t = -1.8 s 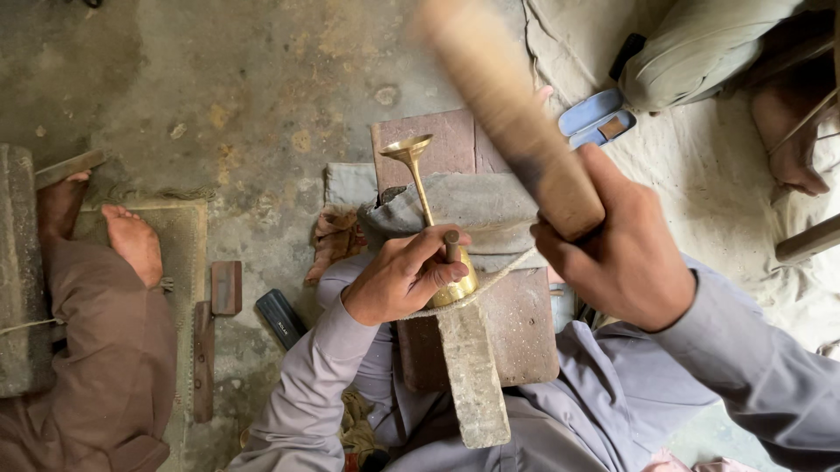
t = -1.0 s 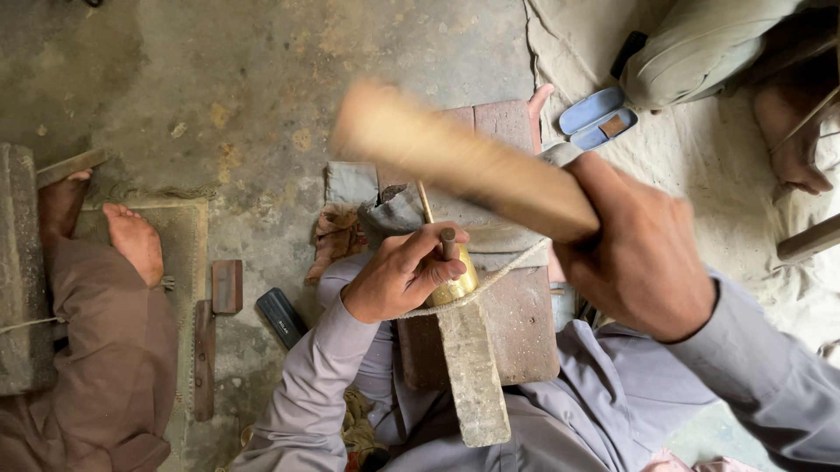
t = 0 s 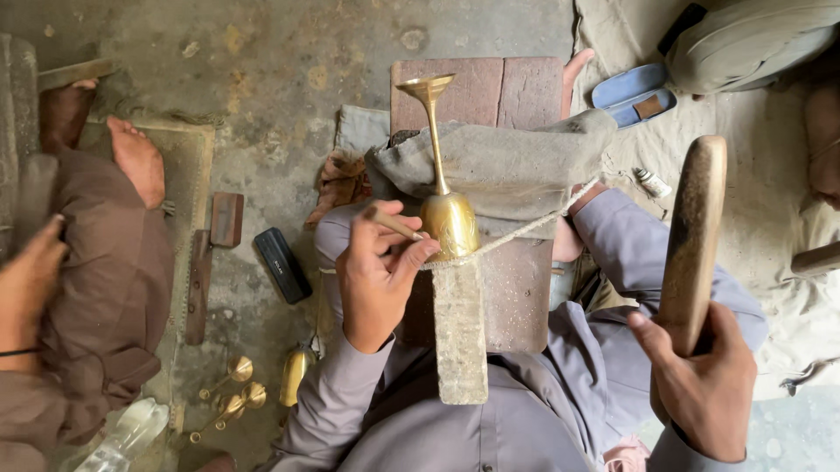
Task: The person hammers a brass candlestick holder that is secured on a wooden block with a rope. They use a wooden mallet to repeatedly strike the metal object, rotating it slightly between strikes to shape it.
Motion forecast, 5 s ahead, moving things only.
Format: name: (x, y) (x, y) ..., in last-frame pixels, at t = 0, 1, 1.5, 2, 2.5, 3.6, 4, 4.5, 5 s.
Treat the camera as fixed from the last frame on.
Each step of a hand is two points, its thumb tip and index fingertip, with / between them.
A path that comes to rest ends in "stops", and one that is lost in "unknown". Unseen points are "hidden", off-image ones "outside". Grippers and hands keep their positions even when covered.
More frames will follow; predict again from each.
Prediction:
wooden mallet stick: (689, 262) (616, 247) (618, 229) (607, 216) (599, 214) (571, 158) (591, 197) (568, 196) (575, 208)
small metal chisel: (398, 227) (420, 235) (431, 238) (441, 237) (445, 224) (444, 223) (444, 226) stops
left hand: (429, 243)/(394, 208) (448, 244)/(430, 237) (449, 247)/(432, 238) (457, 245)/(433, 243) (461, 244)/(444, 218) (460, 243)/(444, 220) (461, 244)/(446, 224) (461, 249)/(443, 216) (463, 253)/(446, 226)
right hand: (640, 318)/(678, 321) (628, 239)/(606, 186) (650, 252)/(630, 170) (605, 228)/(603, 160) (613, 231)/(609, 175) (607, 188)/(581, 133) (615, 196)/(572, 135) (590, 212)/(561, 141) (623, 220)/(569, 168)

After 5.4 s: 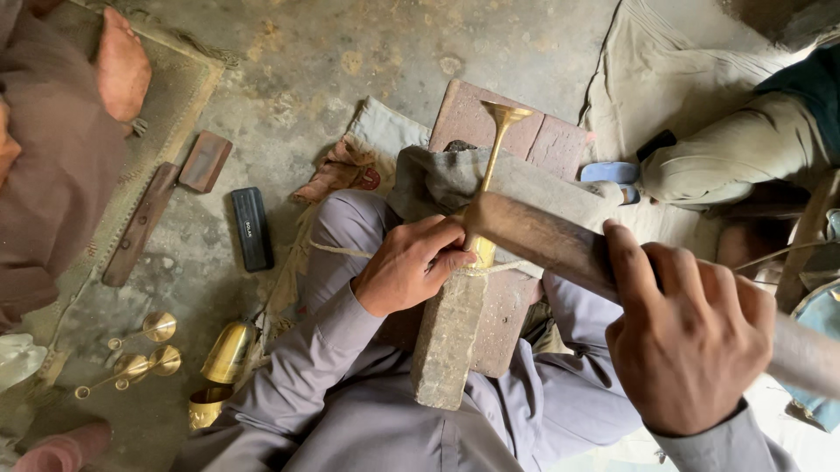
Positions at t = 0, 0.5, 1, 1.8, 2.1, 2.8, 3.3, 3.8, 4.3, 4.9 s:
wooden mallet stick: (630, 278) (641, 233) (635, 221) (684, 173) (635, 243) (603, 238) (568, 121) (512, 167) (577, 212) (580, 214)
small metal chisel: (467, 240) (468, 226) (475, 225) (479, 229) (478, 232) (441, 209) (448, 214) (448, 216) (453, 228) (457, 234)
left hand: (472, 258)/(458, 242) (471, 247)/(466, 215) (474, 246)/(474, 214) (477, 250)/(475, 221) (481, 249)/(474, 227) (459, 239)/(444, 203) (466, 234)/(450, 206) (466, 236)/(449, 219) (469, 241)/(452, 229) (475, 246)/(458, 236)
right hand: (653, 287)/(627, 225) (664, 263)/(683, 215) (648, 236)/(649, 197) (643, 229)/(653, 189) (639, 256)/(639, 202) (614, 265)/(656, 235) (587, 197)/(617, 130) (582, 198)/(579, 165) (589, 208)/(589, 181) (586, 206)/(587, 182)

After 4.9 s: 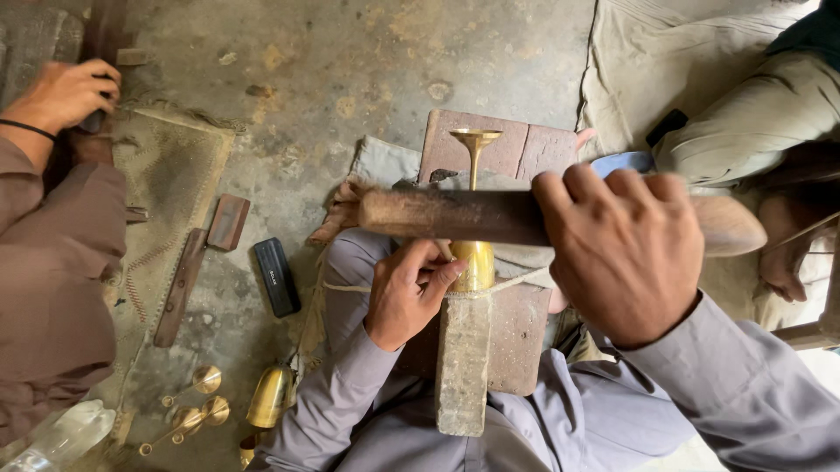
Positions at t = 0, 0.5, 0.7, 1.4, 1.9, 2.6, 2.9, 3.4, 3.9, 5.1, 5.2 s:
wooden mallet stick: (551, 219) (513, 209) (489, 203) (586, 207) (604, 156) (609, 212) (599, 205) (652, 292) (595, 338) (600, 343) (601, 346)
small metal chisel: (445, 252) (446, 246) (443, 241) (474, 231) (478, 220) (478, 231) (475, 224) (485, 259) hidden (379, 280) (374, 277)
left hand: (464, 261)/(447, 253) (461, 259)/(445, 251) (463, 260)/(445, 255) (489, 248)/(474, 216) (490, 244)/(477, 205) (491, 245)/(475, 215) (486, 249)/(476, 214) (515, 288)/(512, 276) (732, 381)/(732, 367) (397, 287)/(389, 280) (395, 287)/(382, 278)
right hand: (557, 209)/(551, 186) (562, 231)/(561, 189) (567, 233)/(567, 195) (631, 238)/(655, 188) (607, 206)/(633, 167) (618, 223)/(624, 177) (607, 224)/(620, 187) (619, 331)/(642, 316) (575, 361)/(593, 351) stops

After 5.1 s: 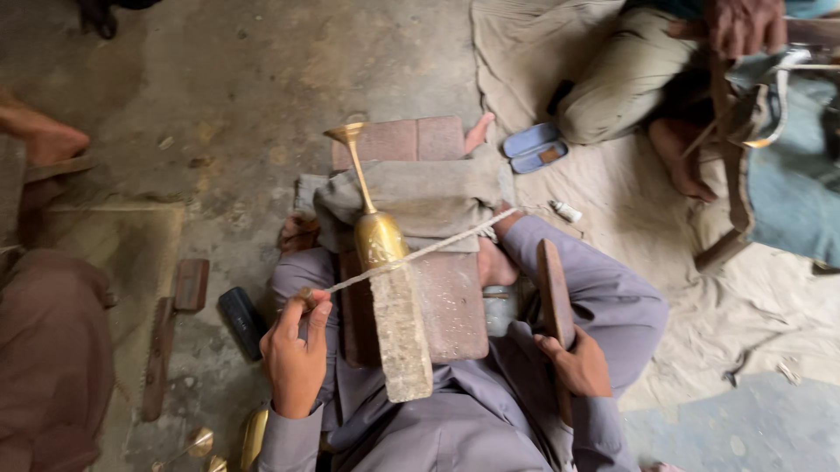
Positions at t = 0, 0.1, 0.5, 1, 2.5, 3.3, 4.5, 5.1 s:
wooden mallet stick: (558, 321) (556, 323) (541, 257) (546, 254) (538, 288) (560, 269) (563, 250) (508, 280)
small metal chisel: (307, 299) (303, 297) (338, 258) (402, 235) (429, 257) (427, 257) (428, 249) (433, 260)
left hand: (324, 301)/(318, 298) (324, 302)/(313, 298) (364, 268)/(343, 258) (405, 258)/(399, 227) (408, 277)/(429, 249) (414, 281)/(436, 249) (415, 271)/(422, 240) (399, 267)/(437, 249)
right hand: (541, 337)/(557, 330) (536, 337)/(553, 327) (532, 303)/(549, 267) (523, 283)/(538, 262) (527, 302)/(542, 286) (529, 293)/(541, 278) (524, 285)/(536, 264) (520, 305)/(529, 276)

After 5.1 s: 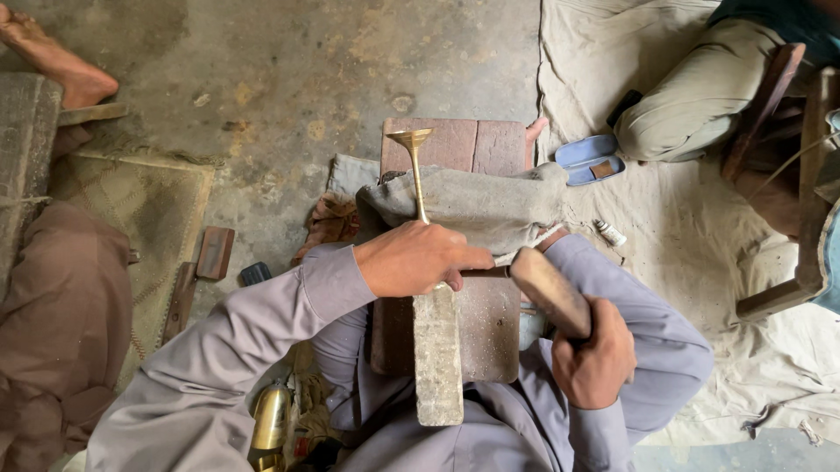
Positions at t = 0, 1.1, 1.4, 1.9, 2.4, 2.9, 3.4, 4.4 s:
wooden mallet stick: (558, 299) (603, 262) (540, 217) (548, 218) (504, 233) (459, 154) (499, 199) (538, 211)
small metal chisel: (486, 270) (413, 245) (416, 241) (413, 243) (411, 241) (408, 240) (413, 248) (417, 246)
left hand: (446, 272)/(493, 261) (431, 259)/(416, 249) (436, 256)/(421, 238) (432, 258)/(416, 245) (417, 254)/(404, 237) (428, 254)/(414, 244) (430, 257)/(414, 251) (436, 259)/(418, 252)
right hand: (568, 326)/(583, 298) (595, 304)/(623, 262) (573, 243)/(570, 174) (538, 246)/(531, 181) (552, 247)/(564, 204) (486, 211)/(499, 160) (510, 200)/(495, 175) (545, 216)/(532, 185)

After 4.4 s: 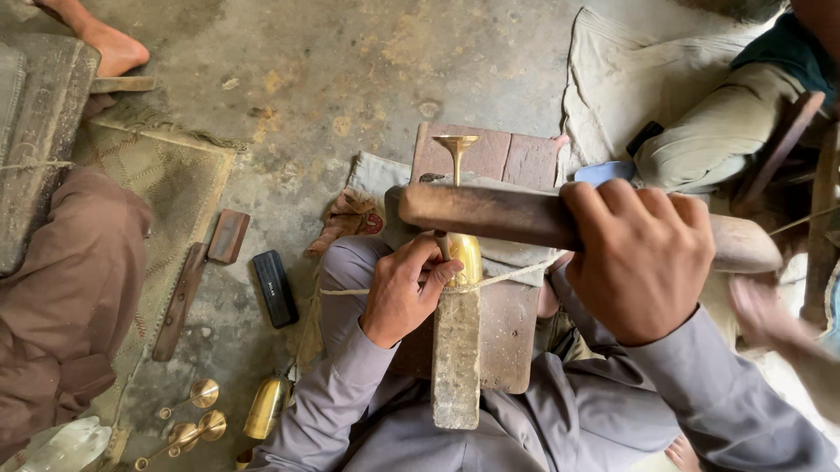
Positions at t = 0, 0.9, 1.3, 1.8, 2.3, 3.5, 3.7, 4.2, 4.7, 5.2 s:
wooden mallet stick: (577, 226) (612, 270) (662, 256) (681, 248) (615, 266) (603, 250) (587, 233) (594, 235) (590, 248) (577, 243)
small metal chisel: (444, 246) (478, 256) (478, 258) (481, 258) (479, 255) (441, 236) (450, 234) (451, 238) (438, 247) (440, 256)
left hand: (462, 261)/(443, 252) (477, 278)/(479, 248) (477, 279)/(479, 248) (477, 278)/(479, 249) (476, 276)/(479, 244) (458, 257)/(449, 235) (461, 254)/(452, 234) (461, 259)/(451, 238) (454, 264)/(444, 252) (453, 269)/(442, 259)
right hand: (583, 231)/(575, 199) (630, 299)/(633, 257) (614, 284)/(636, 256) (621, 289)/(644, 258) (633, 289)/(646, 258) (603, 277)/(627, 236) (614, 256)/(625, 202) (610, 249)/(602, 194) (616, 262)/(604, 203) (574, 252)/(583, 198)

